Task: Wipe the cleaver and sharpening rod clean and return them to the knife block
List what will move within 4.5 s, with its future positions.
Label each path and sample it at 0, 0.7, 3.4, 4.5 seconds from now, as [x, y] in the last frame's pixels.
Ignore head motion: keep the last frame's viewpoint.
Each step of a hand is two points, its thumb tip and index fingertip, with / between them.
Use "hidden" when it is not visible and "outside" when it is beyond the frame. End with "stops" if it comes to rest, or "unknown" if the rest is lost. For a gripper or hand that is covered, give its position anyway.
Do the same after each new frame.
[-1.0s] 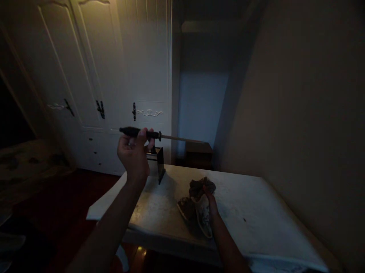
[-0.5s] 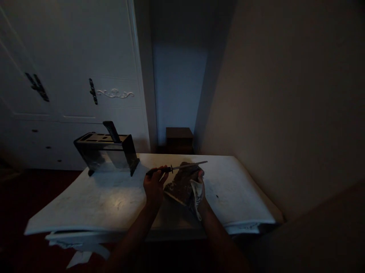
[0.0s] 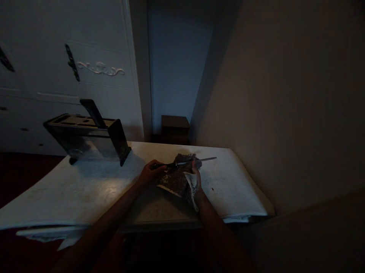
black-handled sharpening rod: [180, 164] [180, 160] [170, 154] [171, 155]
brown and white cloth: [176, 180] [171, 179] [189, 164] hidden
left hand: [167, 167]/[162, 167] [163, 164]/[164, 164] [154, 155]/[154, 155] [158, 155]/[157, 155]

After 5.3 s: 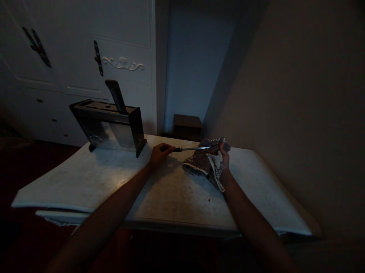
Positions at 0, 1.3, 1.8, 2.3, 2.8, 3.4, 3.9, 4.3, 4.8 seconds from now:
black-handled sharpening rod: [188, 149] [183, 148] [187, 149] [197, 152] [199, 154] [203, 156] [203, 158] [201, 153] [191, 137]
brown and white cloth: [207, 162] [206, 164] [207, 164] [195, 169] [194, 173] [195, 173] [195, 174] [195, 174] [193, 172]
left hand: [175, 147]/[172, 149] [167, 143]/[162, 142] [172, 148]/[166, 147] [179, 154]/[176, 155] [181, 155]/[178, 161] [181, 157]/[179, 156] [178, 157]/[175, 154] [179, 156]/[177, 154] [178, 149]/[177, 157]
right hand: [220, 141]/[209, 141] [223, 143]/[209, 143] [225, 143]/[211, 143] [202, 151]/[199, 149] [198, 161]/[195, 155] [198, 159]/[194, 154] [196, 160]/[193, 157] [196, 159]/[194, 155] [195, 156]/[193, 151]

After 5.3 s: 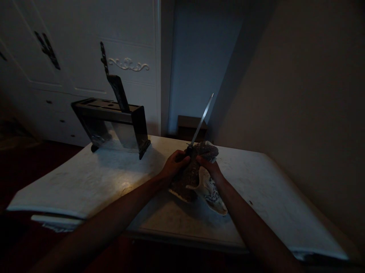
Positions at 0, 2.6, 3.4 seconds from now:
black-handled sharpening rod: [197, 133] [217, 152] [215, 151]
left hand: [192, 157]/[187, 157] [189, 162]/[195, 159] [190, 159]/[190, 166]

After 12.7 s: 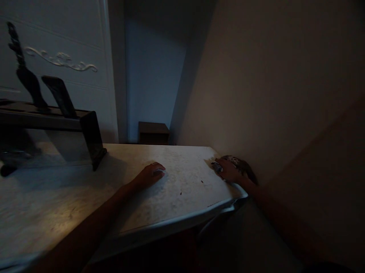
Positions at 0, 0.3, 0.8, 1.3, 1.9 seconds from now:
brown and white cloth: [235, 168] [235, 170] [220, 169] stops
left hand: [164, 173]/[165, 171] [163, 173]/[164, 172] [139, 168]/[143, 167] outside outside/[7, 123]
right hand: [219, 171]/[214, 162] [214, 171]/[212, 166] [179, 171]/[177, 162] [101, 165]/[109, 144] [74, 136]/[79, 125]

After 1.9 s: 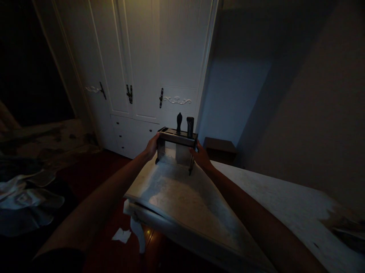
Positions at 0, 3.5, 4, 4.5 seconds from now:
black-handled sharpening rod: [179, 128] [333, 153] [341, 155] [341, 155]
black and steel knife block: [177, 150] [334, 184] [333, 183] [328, 185]
right hand: [189, 147]/[190, 140] outside/[352, 176] outside/[358, 180] unknown

